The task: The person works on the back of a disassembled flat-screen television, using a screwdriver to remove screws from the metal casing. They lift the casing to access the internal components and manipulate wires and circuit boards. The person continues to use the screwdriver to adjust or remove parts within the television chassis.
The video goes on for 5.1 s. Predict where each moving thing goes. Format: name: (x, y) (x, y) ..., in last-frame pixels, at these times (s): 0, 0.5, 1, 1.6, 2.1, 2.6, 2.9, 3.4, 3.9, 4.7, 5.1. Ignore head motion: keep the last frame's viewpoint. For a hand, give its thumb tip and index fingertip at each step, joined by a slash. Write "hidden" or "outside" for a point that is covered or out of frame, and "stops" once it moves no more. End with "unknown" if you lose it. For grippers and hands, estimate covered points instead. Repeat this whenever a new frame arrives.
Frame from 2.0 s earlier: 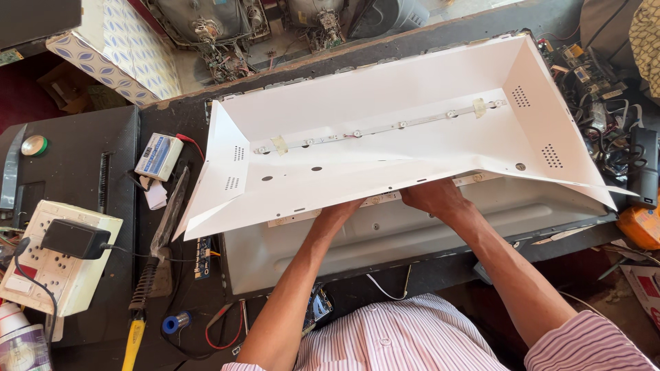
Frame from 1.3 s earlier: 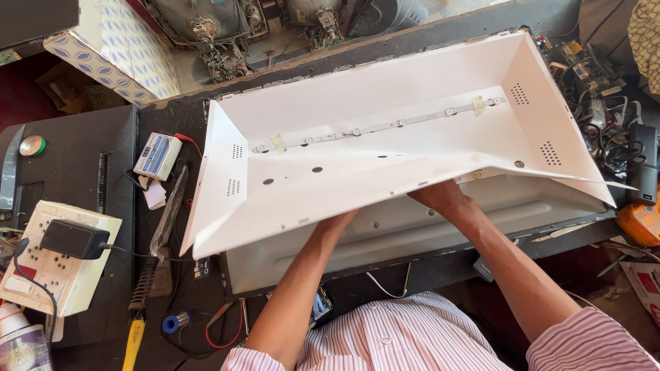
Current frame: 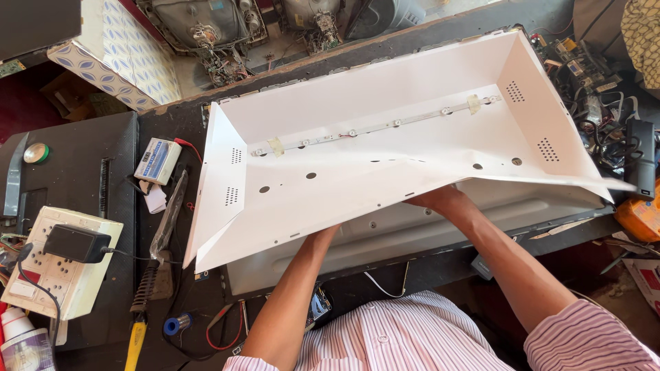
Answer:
white backlight reflector sheet: (379, 150) (381, 146) (376, 147) (385, 161) (396, 167) (415, 124) (435, 92) (436, 91) (421, 131) (388, 161) (381, 154)
metal television back casing: (412, 225) (412, 225) (404, 227) (412, 246) (427, 246) (462, 163) (467, 116) (459, 115) (456, 166) (427, 253) (421, 244)
left hand: (360, 185)/(357, 170) (392, 253)/(384, 228) (384, 271)/(387, 255) (385, 270)/(379, 269) (392, 259)/(392, 249) (395, 184)/(396, 175) (389, 134)/(385, 117) (385, 132)/(380, 116) (398, 186)/(397, 182) (383, 262)/(388, 257) (386, 250)/(387, 225)
right hand: (402, 174)/(388, 158) (387, 184)/(385, 175) (390, 185)/(387, 180) (431, 235)/(431, 231) (459, 242)/(465, 237) (417, 199)/(416, 184) (383, 159)/(386, 146) (378, 144)/(370, 149) (390, 179)/(380, 181) (493, 223)/(477, 221) (478, 214)/(461, 221)

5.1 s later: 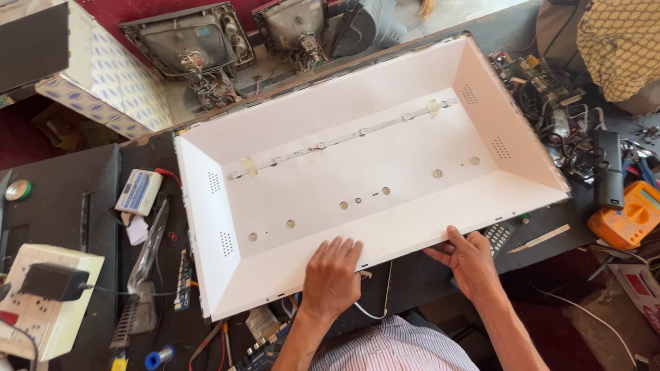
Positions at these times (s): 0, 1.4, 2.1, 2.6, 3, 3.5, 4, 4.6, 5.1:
left hand: (360, 266)/(360, 241) (412, 250)/(402, 215) (373, 253)/(359, 228) (401, 231)/(389, 220) (421, 218)/(415, 208) (516, 162)/(529, 165) (490, 173)/(490, 167) (421, 193)/(422, 187) (397, 210)/(401, 207)
right hand: (451, 225)/(436, 233) (591, 164)/(601, 150) (625, 143)/(627, 133) (621, 133)/(622, 125) (616, 128)/(610, 126) (564, 168)/(560, 153) (576, 175)/(578, 167) (540, 207)/(545, 199) (545, 210)/(552, 205)

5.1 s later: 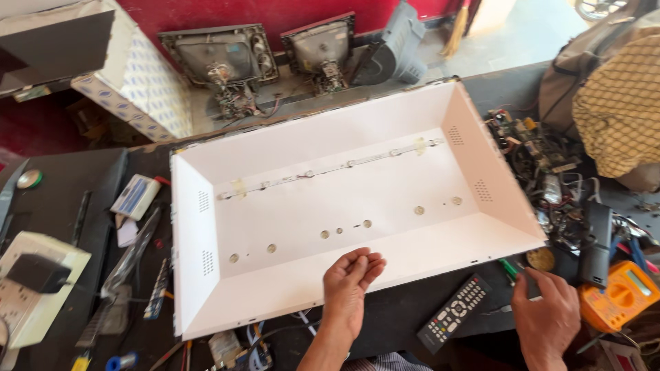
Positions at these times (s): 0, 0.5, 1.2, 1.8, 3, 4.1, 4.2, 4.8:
green-handled screwdriver: (508, 269) (510, 265) (525, 264) (528, 288) (262, 248) (243, 238) stops
left hand: (363, 254)/(369, 251) (347, 260)/(353, 253) (336, 262)/(338, 251) (294, 273)/(298, 267) (233, 267)/(234, 251) (251, 253)/(251, 245) stops
right hand: (520, 276)/(528, 273) (516, 279)/(530, 277) (532, 277)/(539, 273) (546, 306)/(539, 292) (251, 249)/(253, 248) (239, 239)/(228, 227) stops

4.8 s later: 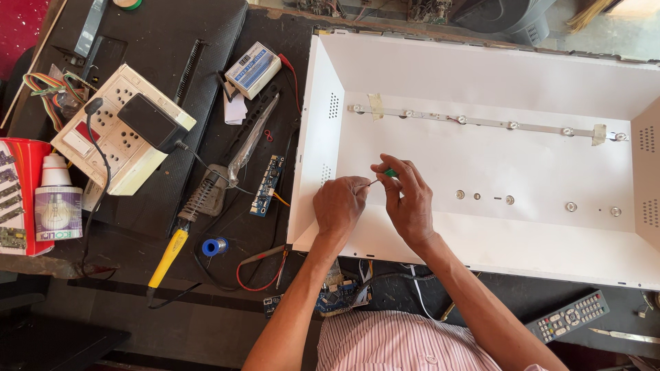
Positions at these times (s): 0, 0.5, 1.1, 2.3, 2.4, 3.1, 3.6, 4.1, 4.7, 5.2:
green-handled screwdriver: (388, 173) (381, 169) (376, 175) hidden hidden (425, 171) (515, 191) (595, 209) (613, 207) outside
left hand: (368, 188)/(366, 181) (369, 189)/(367, 179) (371, 191)/(369, 176) (367, 191)/(360, 173) (367, 191)/(361, 172) (367, 176)/(371, 168) (411, 177)/(422, 168) (537, 218)/(527, 191) (565, 223)/(572, 194) (552, 218)/(579, 210)
right hand: (383, 174)/(382, 155) (378, 170)/(376, 144) (374, 177)/(370, 150) (373, 175)/(363, 157) (373, 176)/(362, 159) (420, 166)/(416, 153) (436, 218)/(433, 207) (578, 206)/(580, 200) (602, 200)/(603, 190) outside

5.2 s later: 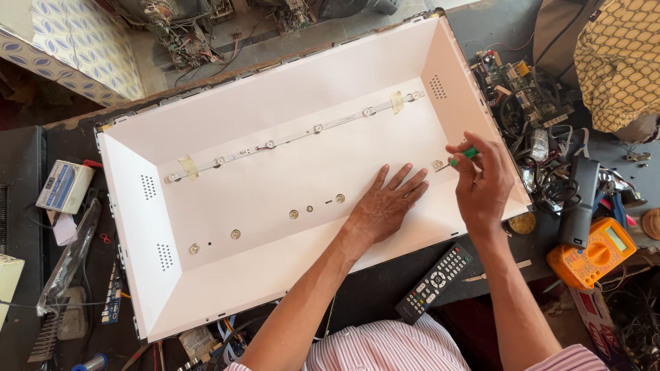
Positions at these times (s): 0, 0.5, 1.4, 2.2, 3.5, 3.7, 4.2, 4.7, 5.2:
left hand: (401, 203)/(425, 184) (405, 202)/(424, 181) (404, 200)/(420, 181) (422, 171)/(423, 170) stops
right hand: (458, 149)/(463, 133) (455, 153)/(460, 133) (446, 156)/(452, 132) (463, 158)/(473, 133) (462, 156)/(471, 132) (460, 156)/(471, 131) (464, 157)/(475, 132) (461, 156)/(473, 132) (447, 159)/(457, 136)

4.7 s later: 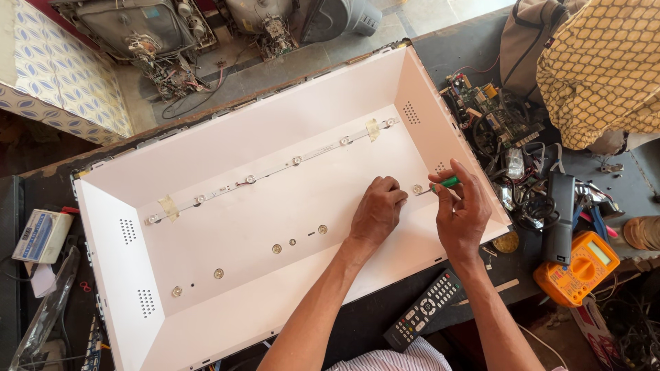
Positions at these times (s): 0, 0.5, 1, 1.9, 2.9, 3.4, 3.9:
green-handled screwdriver: (447, 182) (434, 186) (434, 186) (436, 183) (428, 185) (420, 189) (416, 189)
left hand: (404, 201)/(405, 197) (402, 201)/(404, 194) (398, 201)/(402, 193) (397, 189)/(400, 187) (394, 198)/(402, 196) (398, 198)/(403, 195) (398, 202)/(402, 190)
right hand: (440, 184)/(449, 160) (427, 187)/(434, 165) (428, 187)/(435, 164) (428, 186)/(436, 163) (421, 187)/(429, 165) (413, 189)/(420, 166) (411, 186)/(414, 167)

